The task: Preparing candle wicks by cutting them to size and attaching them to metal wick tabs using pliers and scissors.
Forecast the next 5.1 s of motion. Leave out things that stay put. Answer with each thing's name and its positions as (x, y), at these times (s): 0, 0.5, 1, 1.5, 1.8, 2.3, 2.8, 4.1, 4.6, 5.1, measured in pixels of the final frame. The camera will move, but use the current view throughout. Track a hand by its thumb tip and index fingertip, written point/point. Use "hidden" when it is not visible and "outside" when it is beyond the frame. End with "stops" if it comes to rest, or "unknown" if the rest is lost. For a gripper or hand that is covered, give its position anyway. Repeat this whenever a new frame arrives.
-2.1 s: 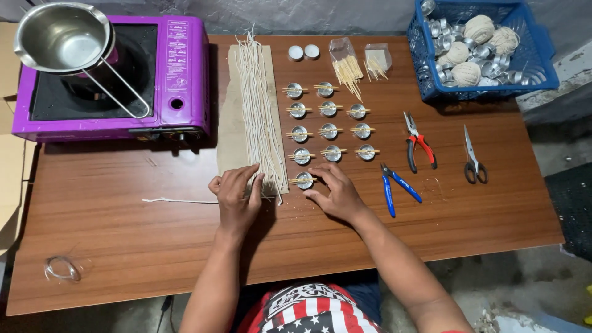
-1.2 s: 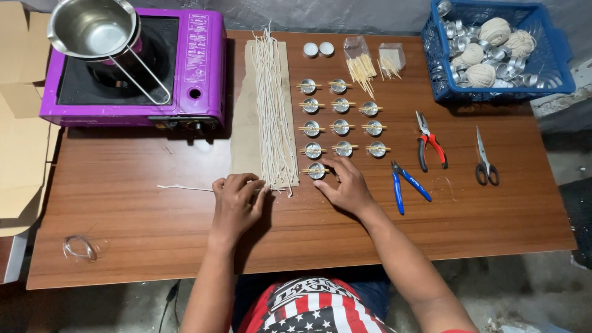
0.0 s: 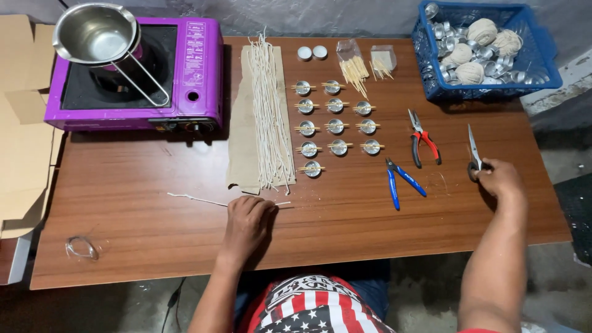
black-handled scissors: (476, 156) (492, 144) (353, 204) (303, 233) (298, 230) (295, 226) stops
single white wick string: (227, 204) (228, 212) (228, 213) (229, 212) (230, 213) (229, 214) (229, 215) stops
right hand: (475, 171)/(482, 160) (488, 167)/(502, 155) (352, 233)/(352, 212) (306, 251)/(306, 246) (296, 246)/(296, 240) (294, 244)/(294, 236) (294, 244)/(294, 236) (292, 247)/(293, 237) stops

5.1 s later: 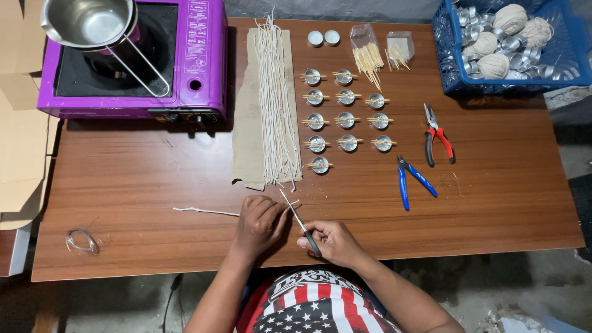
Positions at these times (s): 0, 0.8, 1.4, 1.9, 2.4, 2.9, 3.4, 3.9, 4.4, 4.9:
black-handled scissors: (302, 225) (343, 211) (476, 146) (463, 130) (508, 129) (476, 126) stops
single white wick string: (235, 215) (220, 202) (219, 200) (220, 201) (219, 201) (211, 201) stops
left hand: (286, 208)/(284, 209) (276, 199)/(276, 197) (281, 199)/(289, 191) (290, 205)/(293, 204) (294, 205)/(294, 206) (277, 151)/(275, 145) (260, 143)/(253, 145) (262, 144)/(255, 136) stops
right hand: (299, 244)/(298, 236) (339, 236)/(337, 209) (471, 165)/(476, 156) (461, 149)/(464, 134) (511, 150)/(515, 136) (480, 146)/(480, 135) (429, 105)/(428, 100) (370, 71)/(371, 72) (373, 70)/(373, 75) (375, 71)/(376, 76)

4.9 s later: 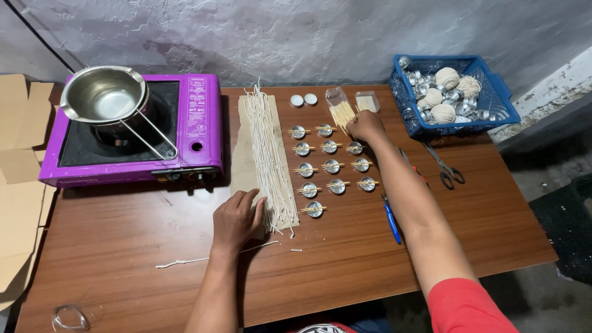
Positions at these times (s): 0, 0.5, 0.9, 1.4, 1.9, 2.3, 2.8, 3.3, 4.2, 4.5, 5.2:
pair of wooden toothpicks: hidden hidden hidden (355, 123) (342, 167) (314, 204) (313, 204) (316, 208) (319, 209) stops
left hand: (263, 199)/(256, 191) (263, 199)/(256, 192) (263, 199)/(257, 192) (262, 200)/(256, 193) (276, 206)/(271, 199) (306, 202)/(305, 191) (310, 210)/(307, 203) (310, 211)/(305, 205) (317, 215)/(316, 208) (316, 217)/(318, 212) (313, 217)/(312, 213)
right hand: (350, 126)/(351, 129) (351, 127)/(350, 130) (354, 128)/(355, 132) (357, 131)/(357, 130) (349, 175)/(348, 173) (324, 212)/(321, 208) (323, 212)/(320, 206) (325, 211)/(323, 204) (326, 214)/(325, 206) stops

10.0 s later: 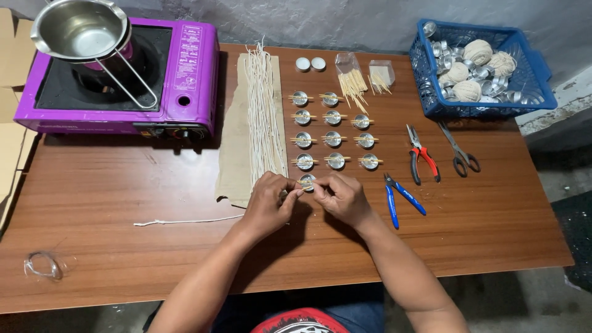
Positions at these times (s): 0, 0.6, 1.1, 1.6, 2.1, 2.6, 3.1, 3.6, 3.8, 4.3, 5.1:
pair of wooden toothpicks: (304, 188) (300, 189) (303, 190) (304, 191) (303, 191) (303, 191) (305, 195) (302, 198) (309, 202) (314, 203) (290, 183)
thin piece of wire: hidden hidden hidden (444, 200) (448, 202) (452, 204) (439, 229) (317, 213) (319, 223) (312, 223) (321, 248)
left hand: (300, 192)/(298, 190) (298, 193)/(296, 189) (299, 194)/(297, 192) (299, 196)/(298, 193) (300, 196)/(297, 193) (299, 196)/(298, 193) (301, 198)/(300, 195) (304, 199)/(305, 199) (306, 202)/(307, 201) (310, 203)/(311, 200) (285, 182)/(286, 180)
right hand: (314, 185)/(315, 185) (366, 161)/(364, 160) (460, 204)/(458, 200) (426, 198)/(425, 196) (500, 206)/(496, 198) (459, 208)/(451, 202) (447, 215)/(453, 207) (326, 193)/(312, 180) (315, 199)/(313, 169) (317, 198)/(323, 163) (307, 238)/(300, 222)

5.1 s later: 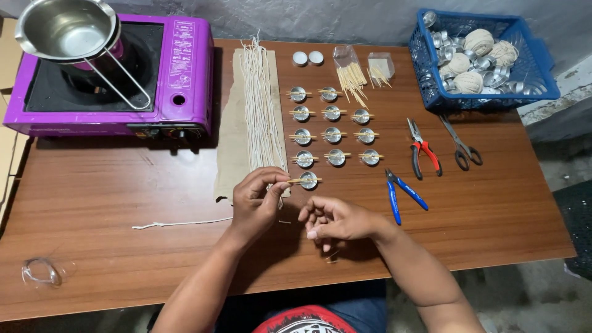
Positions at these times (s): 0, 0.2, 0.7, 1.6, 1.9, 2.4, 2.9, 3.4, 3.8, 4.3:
pair of wooden toothpicks: (291, 182) (285, 179) (313, 197) (312, 191) (304, 188) (310, 188) (306, 181) (305, 182) (307, 182) (321, 199)
thin piece of wire: (324, 246) (323, 257) (311, 217) (317, 199) (319, 196) (315, 194) (317, 192) (312, 194) (315, 194) (319, 212)
left hand: (286, 181)/(287, 179) (279, 177)/(281, 176) (307, 195)/(308, 195) (308, 194)/(307, 192) (304, 193)/(305, 192) (306, 191)/(304, 188) (299, 185)/(298, 183) (300, 184)/(300, 181) (301, 184)/(302, 178) (316, 199)/(319, 193)
right hand: (310, 237)/(302, 221) (318, 245)/(300, 226) (312, 203)/(309, 196) (320, 189)/(317, 185) (327, 191)/(318, 173) (317, 187)/(316, 185) (334, 186)/(321, 161) (313, 198)/(306, 189) (324, 194)/(308, 170) (308, 213)/(324, 234)

